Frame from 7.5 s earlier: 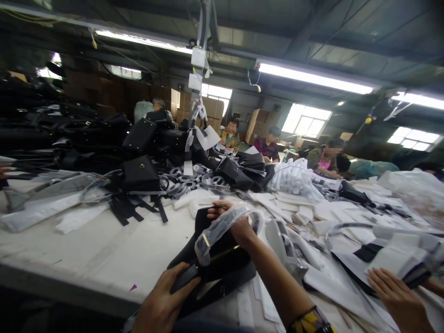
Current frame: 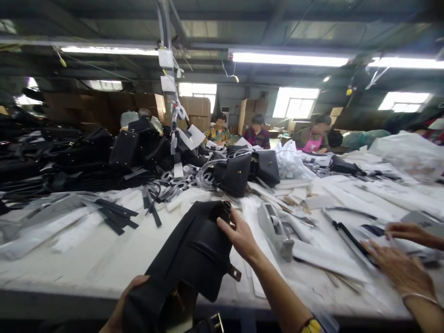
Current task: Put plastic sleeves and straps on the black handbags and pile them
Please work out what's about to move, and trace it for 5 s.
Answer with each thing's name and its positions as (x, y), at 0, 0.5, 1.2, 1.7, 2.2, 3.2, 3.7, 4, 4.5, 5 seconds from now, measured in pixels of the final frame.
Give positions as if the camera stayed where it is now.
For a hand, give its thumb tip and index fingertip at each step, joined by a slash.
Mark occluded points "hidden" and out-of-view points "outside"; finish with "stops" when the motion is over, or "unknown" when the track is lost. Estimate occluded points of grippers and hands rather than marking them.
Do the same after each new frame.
black handbag with buckle flap: (184, 264) (190, 249) (184, 253) (186, 258) (186, 256) (193, 257) (194, 254) (193, 257) stops
right hand: (221, 220)/(222, 204) (221, 219)/(221, 223) (223, 226)/(219, 227) (226, 229)/(221, 227) (229, 232)/(224, 225) (233, 232)/(228, 226) (233, 233)/(227, 227) (232, 233)/(227, 228) (235, 233)/(228, 227) (230, 232)/(225, 229)

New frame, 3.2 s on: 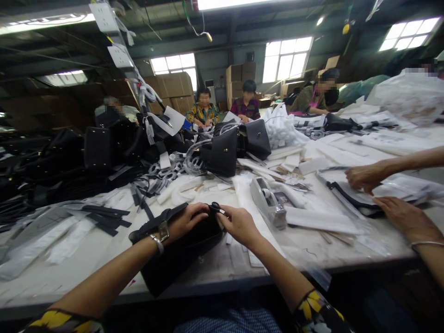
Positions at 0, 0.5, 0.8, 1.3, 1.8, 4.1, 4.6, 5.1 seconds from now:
black handbag with buckle flap: (179, 248) (181, 245) (180, 248) (179, 250) (180, 249) hidden hidden (180, 224)
black handbag with plastic-wrapped handle: hidden hidden hidden hidden hidden (99, 185) (103, 166) (136, 170)
left hand: (209, 214)/(212, 215) (211, 217)/(214, 219) (207, 219)/(211, 223) (208, 221)/(210, 216) (207, 226)/(199, 224) (81, 187)/(79, 187) (77, 142)/(84, 146) (119, 136)/(125, 142)

